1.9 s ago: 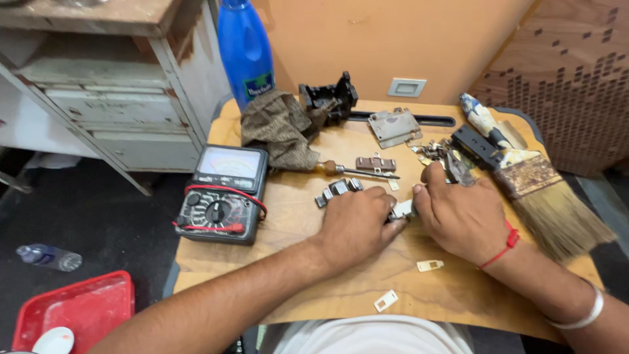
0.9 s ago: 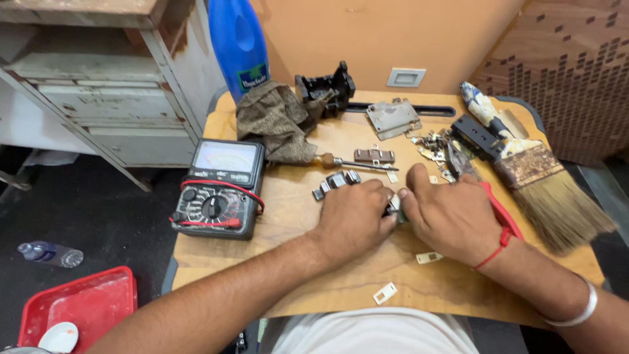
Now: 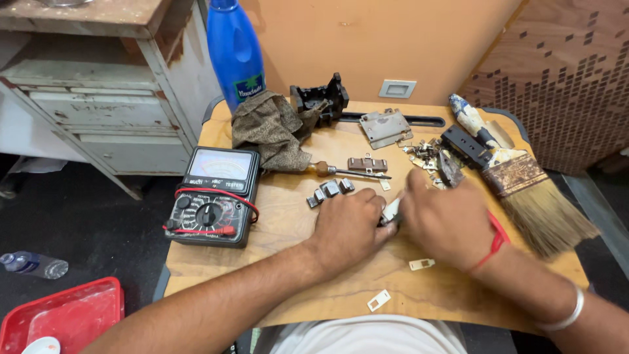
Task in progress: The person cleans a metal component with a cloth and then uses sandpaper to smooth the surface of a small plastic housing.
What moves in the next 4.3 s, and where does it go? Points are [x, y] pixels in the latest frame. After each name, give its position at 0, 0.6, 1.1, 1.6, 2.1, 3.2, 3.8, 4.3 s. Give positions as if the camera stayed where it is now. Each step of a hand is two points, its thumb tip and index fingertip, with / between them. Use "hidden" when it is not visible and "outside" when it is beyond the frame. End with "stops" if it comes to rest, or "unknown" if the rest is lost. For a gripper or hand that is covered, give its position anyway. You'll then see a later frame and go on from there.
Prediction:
green sandpaper piece: hidden hidden hidden hidden [436, 183] [463, 201] [401, 209] [394, 209]
left hand: [396, 228]/[377, 214] [394, 225]/[379, 212] [396, 224]/[377, 216] [396, 222]/[379, 213] [403, 219]/[384, 200] [394, 235]/[395, 192] [393, 236]/[389, 189] [390, 234]/[390, 192]
right hand: [408, 193]/[420, 184] [397, 190]/[409, 175] [399, 182]/[410, 176] [413, 183]/[420, 171] [444, 174]/[456, 142] [459, 179]/[445, 180] [403, 185]/[401, 186] [397, 183]/[407, 190]

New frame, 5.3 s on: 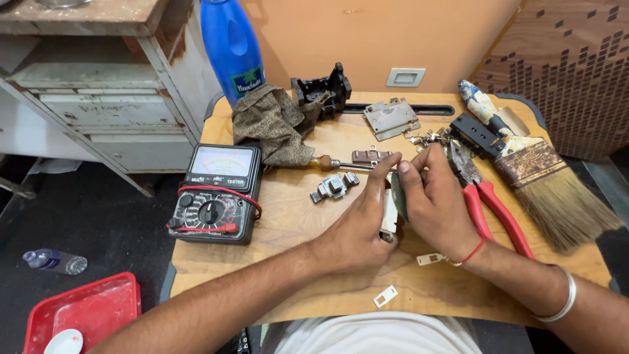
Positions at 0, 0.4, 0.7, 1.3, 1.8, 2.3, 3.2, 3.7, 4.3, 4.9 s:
small white plastic housing: [389, 212] [386, 211] [388, 213] [387, 213] [388, 213] [385, 206] [394, 198] [388, 208] [383, 208] [373, 196]
green sandpaper piece: [398, 196] [398, 201] [402, 200] [401, 197] [399, 204] [418, 203] [424, 198] [411, 229] stops
reddish-brown sandpaper piece: [462, 222] [462, 222] [462, 222] [462, 222] [462, 222] [462, 222] [462, 222] [462, 222] [448, 198] [429, 172]
left hand: [390, 229]/[394, 150] [393, 234]/[392, 151] [391, 236]/[396, 153] [392, 237]/[398, 154] [392, 234]/[399, 153] [391, 230]/[394, 186] [410, 207]/[407, 179] [398, 221]/[389, 201] [380, 222]/[378, 207] [383, 203]/[374, 186]
right hand: [403, 170]/[413, 176] [403, 174]/[415, 180] [405, 175]/[417, 183] [404, 170]/[417, 179] [403, 173]/[414, 181] [419, 174]/[419, 178] [419, 167]/[423, 170] [444, 174]/[438, 161] [456, 209]/[463, 194] [430, 163]/[430, 177]

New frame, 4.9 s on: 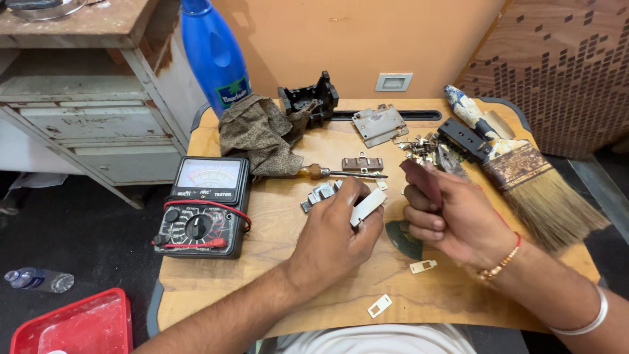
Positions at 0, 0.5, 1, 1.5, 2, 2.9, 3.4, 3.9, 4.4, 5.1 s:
small white plastic housing: [367, 206] [374, 205] [371, 200] [375, 207] [364, 197] [364, 200] [364, 191] [367, 207] [374, 207] [373, 207]
green sandpaper piece: [404, 239] [404, 239] [404, 239] [401, 237] [405, 199] [383, 189] [362, 225] [385, 196] [391, 185] [392, 190]
reddish-brown sandpaper piece: [421, 182] [426, 184] [445, 214] hidden hidden [453, 268] stops
left hand: [377, 213]/[367, 196] [382, 213]/[374, 192] [385, 210]/[373, 185] [387, 220]/[377, 190] [381, 203]/[375, 170] [375, 208]/[375, 173] [376, 201]/[367, 168] [374, 213]/[373, 172] stops
right hand: [422, 171]/[423, 185] [435, 170]/[422, 182] [441, 222]/[444, 196] [411, 246]/[413, 219] [407, 172]/[408, 174] [396, 159]/[405, 173] [388, 170]/[399, 178] [396, 167]/[409, 181] [399, 163]/[412, 180] [403, 163]/[414, 179]

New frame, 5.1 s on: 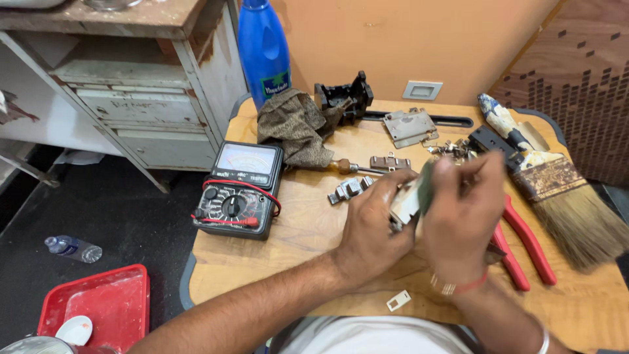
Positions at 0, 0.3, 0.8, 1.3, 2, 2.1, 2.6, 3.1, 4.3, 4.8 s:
small white plastic housing: [405, 204] [398, 204] [413, 211] [403, 203] [398, 199] [398, 199] [401, 208] [411, 225] [411, 223] [420, 234]
green sandpaper piece: [426, 188] [412, 205] [439, 167] [460, 196] [471, 204] [471, 204] [436, 207] [423, 220] [425, 223] [434, 210]
left hand: [411, 215]/[410, 173] [414, 208]/[408, 171] [420, 221]/[424, 187] [420, 206]/[420, 179] [416, 201]/[417, 176] [416, 200]/[418, 173] [411, 224]/[413, 183] [427, 253]/[422, 197] [430, 248]/[421, 195] [426, 255]/[428, 204]
right hand: [438, 163]/[448, 179] [434, 161]/[443, 175] [456, 137]/[464, 151] [472, 163]/[456, 171] [469, 169]/[457, 175] [466, 171]/[470, 178] [440, 182]/[434, 172] [440, 188]/[435, 181] [450, 191]/[438, 183] [452, 191]/[439, 184]

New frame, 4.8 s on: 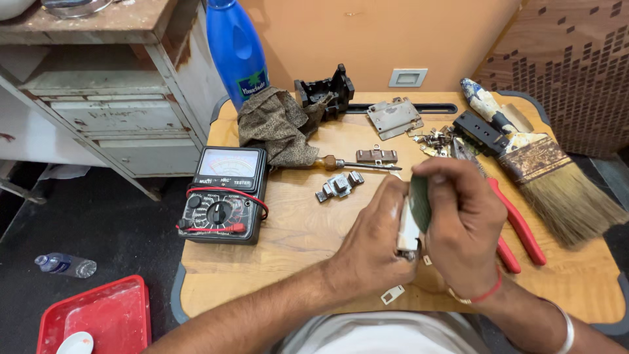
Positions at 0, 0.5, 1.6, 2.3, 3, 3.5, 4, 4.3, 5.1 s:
small white plastic housing: [407, 227] [402, 220] [407, 229] [401, 218] [407, 229] [401, 226] [407, 221] [401, 210] [401, 167]
green sandpaper piece: [420, 202] [419, 215] [428, 212] [413, 240] [427, 205] [423, 219] [430, 214] [424, 191] [411, 176]
left hand: [414, 249]/[413, 196] [413, 242]/[408, 186] [412, 245]/[419, 207] [407, 245]/[417, 194] [409, 250]/[414, 193] [409, 247]/[411, 193] [407, 250]/[408, 187] [414, 243]/[400, 183] [414, 184]/[408, 129]
right hand: [437, 181]/[423, 175] [437, 189]/[421, 184] [443, 191]/[428, 188] [438, 206]/[419, 198] [441, 197]/[422, 191] [442, 190]/[426, 185] [450, 192]/[435, 190] [446, 169]/[429, 162] [428, 128]/[429, 124]

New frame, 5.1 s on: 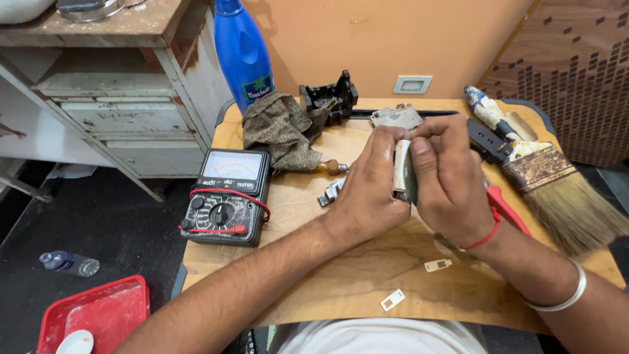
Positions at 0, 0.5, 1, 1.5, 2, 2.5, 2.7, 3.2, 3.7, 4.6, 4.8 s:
small white plastic housing: [400, 168] [404, 179] [410, 186] [410, 180] [398, 182] [402, 175] [412, 183] [409, 181] [404, 179] [402, 184] [398, 187]
green sandpaper piece: [410, 177] [413, 174] [420, 153] [423, 161] [402, 191] [402, 190] [421, 172] [420, 167] [412, 181] [409, 181] [403, 193]
left hand: [413, 186]/[407, 131] [416, 202]/[407, 150] [412, 201]/[412, 150] [416, 203]/[410, 152] [412, 197]/[406, 146] [404, 202]/[408, 147] [404, 206]/[409, 146] [403, 203]/[409, 147] [416, 203]/[404, 155] [409, 202]/[404, 156] [413, 192]/[404, 157]
right hand: [426, 130]/[428, 126] [424, 136]/[432, 130] [427, 126]/[441, 111] [429, 132]/[442, 119] [418, 147]/[429, 133] [422, 149]/[439, 137] [425, 142]/[441, 132] [426, 145]/[441, 135] [422, 148]/[434, 140] [419, 148]/[439, 137] [415, 153]/[435, 144]

